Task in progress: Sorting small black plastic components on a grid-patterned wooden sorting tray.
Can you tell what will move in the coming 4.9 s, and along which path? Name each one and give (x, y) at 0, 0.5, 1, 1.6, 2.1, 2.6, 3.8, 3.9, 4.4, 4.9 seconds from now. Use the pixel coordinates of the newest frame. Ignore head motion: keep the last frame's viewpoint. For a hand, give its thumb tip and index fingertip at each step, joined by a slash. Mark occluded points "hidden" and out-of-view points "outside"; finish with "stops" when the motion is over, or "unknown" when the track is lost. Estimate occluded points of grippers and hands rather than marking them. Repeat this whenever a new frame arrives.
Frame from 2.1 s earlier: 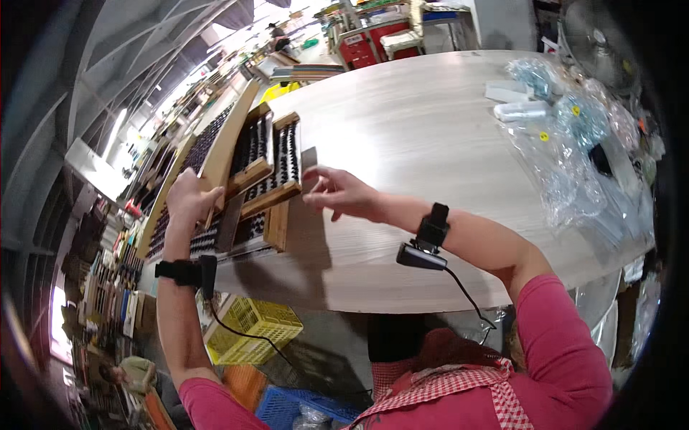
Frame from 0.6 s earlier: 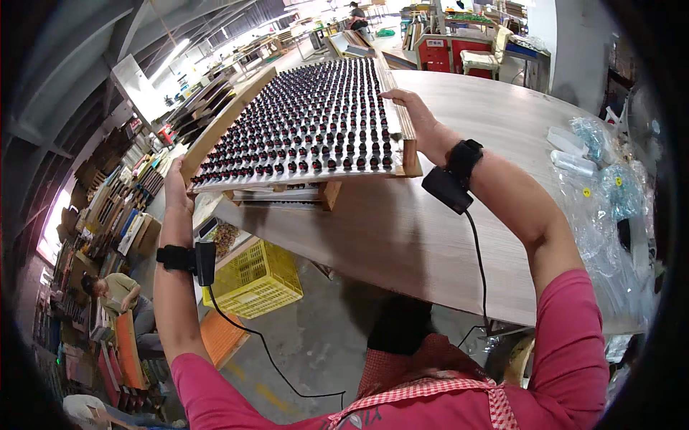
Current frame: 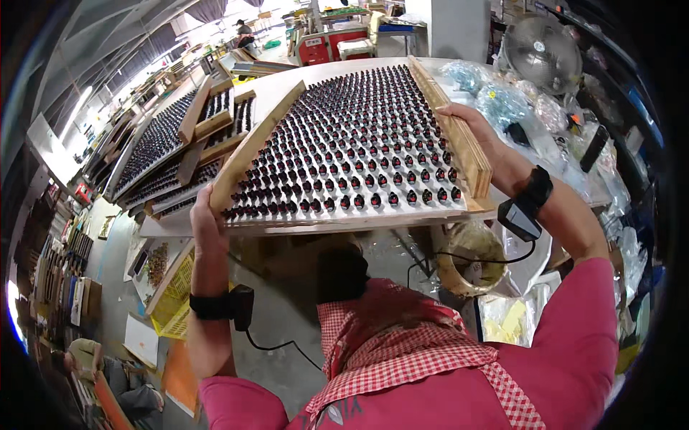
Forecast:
wooden tray of black components: (350, 145) (382, 187) (387, 170) (365, 135) (364, 129) (355, 135) (359, 187) (358, 191) (338, 186) (342, 174)
clear plastic bag with yellow sticker: (527, 161) (527, 161) (527, 161) (527, 161) (527, 161) (478, 135) stops
left hand: (206, 181)/(219, 182) (237, 205)/(252, 205) (270, 158)/(280, 159) (289, 158)/(291, 148) (360, 160)/(367, 148) (437, 154)/(437, 139) (381, 266)/(372, 266) (364, 278)/(355, 278) (268, 247)/(263, 242) (263, 248)/(248, 233)
right hand: (438, 108)/(426, 121) (465, 172)/(456, 176) (449, 169)/(447, 175) (342, 157)/(348, 159) (414, 165)/(404, 151) (461, 188)/(460, 170) (483, 180)/(478, 161) (487, 201)/(481, 180) (556, 245)/(558, 218) (495, 188)/(485, 168)

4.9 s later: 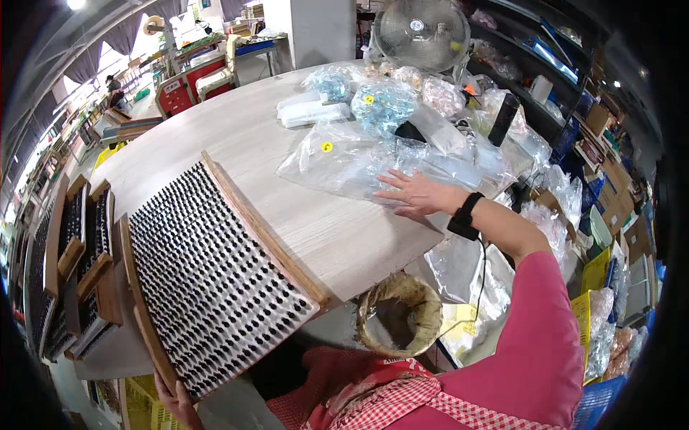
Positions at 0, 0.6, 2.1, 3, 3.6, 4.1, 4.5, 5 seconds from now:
clear plastic bag with yellow sticker: (355, 163) (358, 157) (340, 190) stops
left hand: (178, 382)/(157, 367) (166, 374)/(149, 358) (268, 382)/(266, 375) (272, 374)/(271, 370) stops
right hand: (396, 211)/(376, 192) (406, 167)/(396, 155) (319, 306)/(300, 305) (288, 326)/(273, 322) (263, 339)/(251, 335) (245, 346)/(236, 344) (231, 353)/(222, 349) (217, 362)/(209, 357)

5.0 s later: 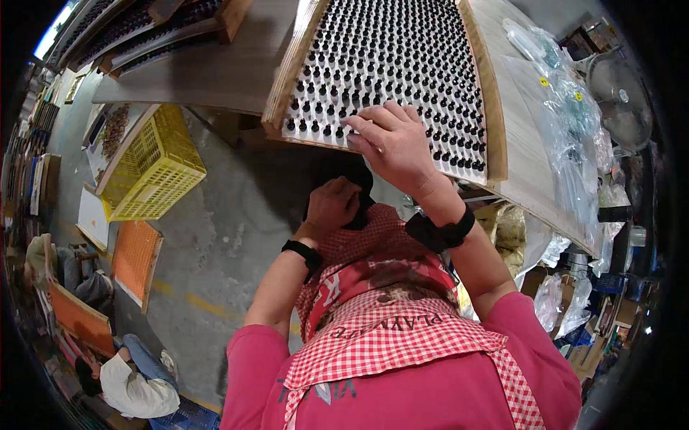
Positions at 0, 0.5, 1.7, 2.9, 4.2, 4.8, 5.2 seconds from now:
left hand: (356, 196)/(359, 189) (355, 195)/(357, 189) (285, 162)/(280, 141) (295, 166)/(289, 138) (296, 165)/(291, 138) stops
right hand: (358, 139)/(355, 128) (331, 129)/(327, 122) (480, 150)/(479, 143) (436, 134)/(433, 129) (372, 117)/(368, 117) (354, 115)/(352, 109) (329, 110)/(325, 104)

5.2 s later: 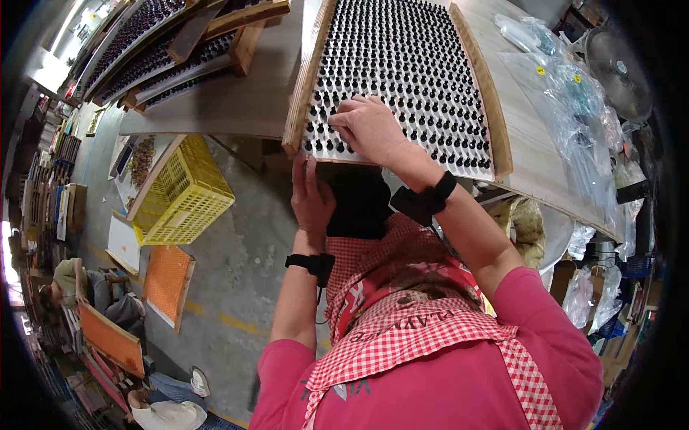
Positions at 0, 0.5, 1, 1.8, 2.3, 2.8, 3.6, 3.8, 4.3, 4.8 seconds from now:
right hand: (340, 130)/(336, 125) (344, 127)/(334, 114) (481, 129)/(481, 125) (458, 122)/(454, 116) (440, 119)/(435, 113) (420, 117)/(414, 114) (382, 113)/(379, 109) (380, 114)/(377, 112) (357, 110)/(354, 107) (327, 107)/(322, 99)

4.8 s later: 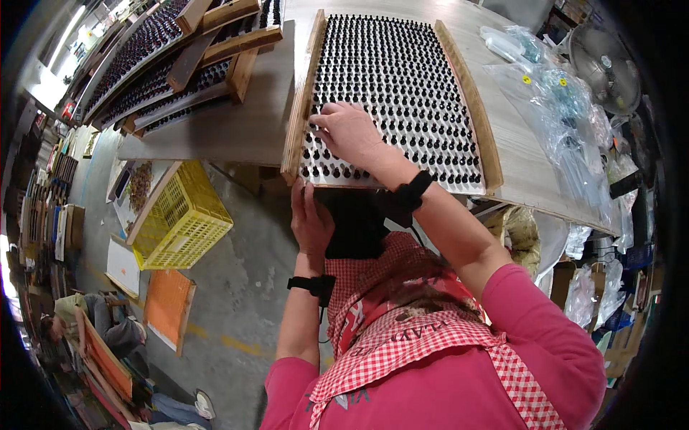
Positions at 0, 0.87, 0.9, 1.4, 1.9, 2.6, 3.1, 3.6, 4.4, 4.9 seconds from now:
right hand: (321, 133)/(316, 125) (466, 129)/(463, 122) (465, 130)/(462, 122) (453, 129)/(449, 124) (436, 126)/(433, 121) (403, 123)/(401, 119) (384, 123)/(384, 120) (366, 121)/(365, 118) (332, 117)/(331, 116) (325, 123)/(319, 119)

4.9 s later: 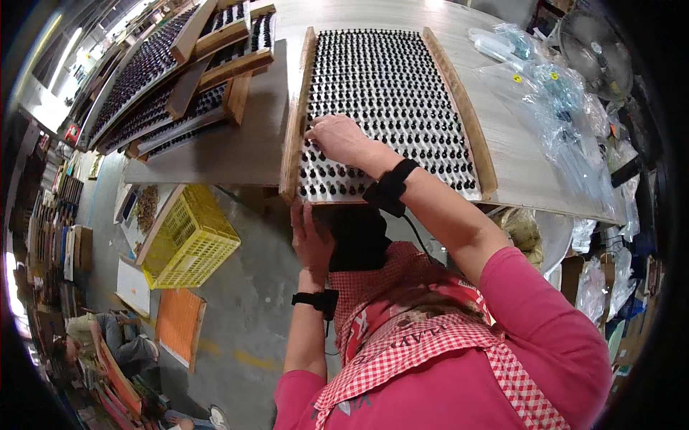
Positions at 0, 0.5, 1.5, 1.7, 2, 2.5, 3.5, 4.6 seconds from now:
right hand: (316, 142)/(310, 139) (454, 116)/(448, 111) (434, 119)/(424, 115) (432, 123)/(422, 119) (417, 117)/(407, 115) (402, 117)/(393, 115) (365, 121)/(357, 121) (331, 124)/(318, 122)

